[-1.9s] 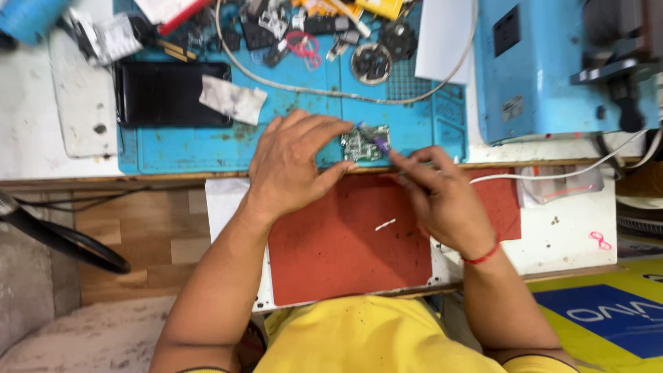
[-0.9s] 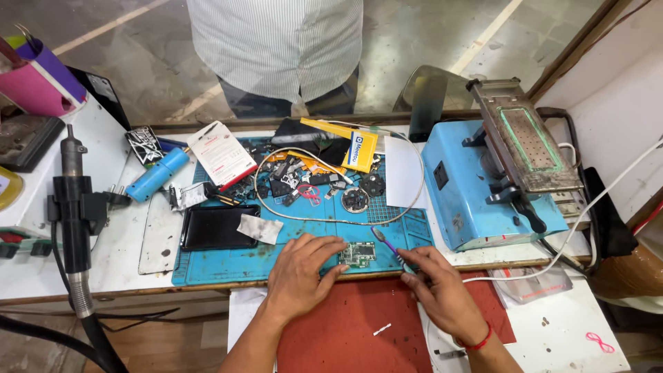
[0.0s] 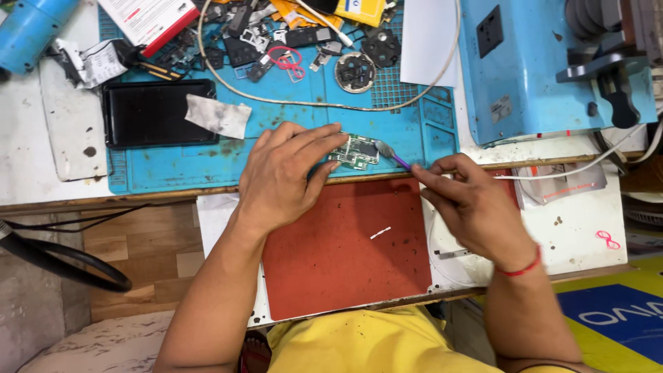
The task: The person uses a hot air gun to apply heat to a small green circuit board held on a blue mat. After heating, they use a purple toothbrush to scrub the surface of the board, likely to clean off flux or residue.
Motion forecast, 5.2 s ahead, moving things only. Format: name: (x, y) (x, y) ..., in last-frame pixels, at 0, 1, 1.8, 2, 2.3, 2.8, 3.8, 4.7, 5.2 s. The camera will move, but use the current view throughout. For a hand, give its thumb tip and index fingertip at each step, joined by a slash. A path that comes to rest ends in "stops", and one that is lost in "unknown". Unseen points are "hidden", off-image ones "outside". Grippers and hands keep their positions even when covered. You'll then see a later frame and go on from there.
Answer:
purple toothbrush: (412, 169) (408, 152) (393, 184) (403, 171) (393, 168) (387, 163) (391, 157) (387, 167) (385, 166)
left hand: (335, 169)/(344, 140) (333, 164)/(334, 125) (330, 176)/(344, 139) (332, 176)/(342, 142) (341, 174)/(332, 135) (338, 183)/(333, 139) (349, 172)/(340, 134) stops
right hand: (425, 196)/(413, 168) (426, 171)/(400, 152) (422, 218)/(392, 189) (417, 206)/(399, 180) (404, 207)/(389, 176) (393, 206)/(377, 174) (395, 201)/(388, 165) (397, 197)/(385, 165) (400, 203)/(383, 172)

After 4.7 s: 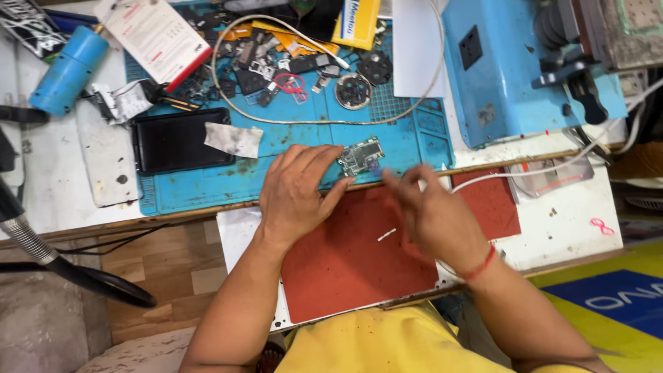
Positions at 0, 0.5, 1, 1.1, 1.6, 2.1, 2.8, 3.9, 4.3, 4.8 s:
purple toothbrush: (385, 175) (384, 175) (376, 187) (383, 174) (377, 174) (399, 163) (400, 161) (387, 178) (393, 164) (385, 174)
right hand: (396, 202)/(383, 174) (400, 207)/(382, 180) (401, 212)/(385, 184) (403, 212)/(387, 184) (383, 208)/(370, 176) (405, 205)/(392, 177) (403, 201)/(392, 172) (409, 210)/(397, 175) (404, 208)/(387, 179) (395, 199)/(380, 168)

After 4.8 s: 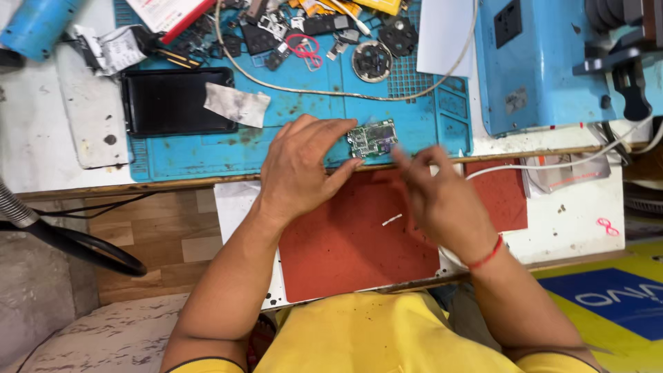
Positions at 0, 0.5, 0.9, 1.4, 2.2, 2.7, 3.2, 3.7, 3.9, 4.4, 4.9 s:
purple toothbrush: (395, 153) (385, 163) (385, 140) (388, 158) (376, 159) (383, 167) (379, 173) (397, 156) (385, 155) (405, 144) (402, 141)
right hand: (403, 181)/(390, 147) (408, 186)/(395, 155) (399, 188)/(386, 155) (393, 191)/(379, 154) (392, 191)/(382, 154) (421, 195)/(399, 160) (411, 195)/(389, 159) (412, 187)/(403, 152) (406, 190)/(389, 155) (412, 183)/(397, 150) (411, 185)/(392, 148)

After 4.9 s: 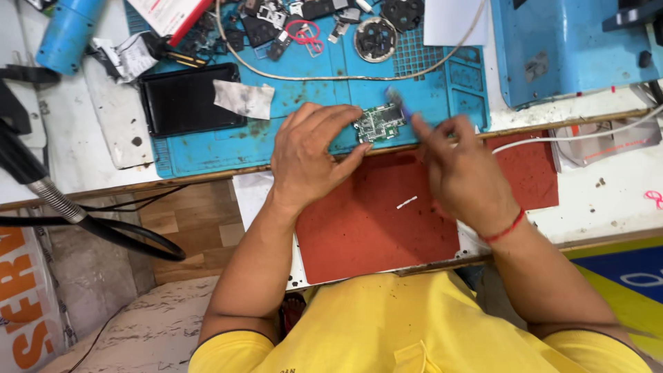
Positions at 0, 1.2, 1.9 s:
purple toothbrush: (414, 119) (406, 121) outside
right hand: (426, 165)/(403, 127) (425, 170)/(400, 135) (647, 90)/outside

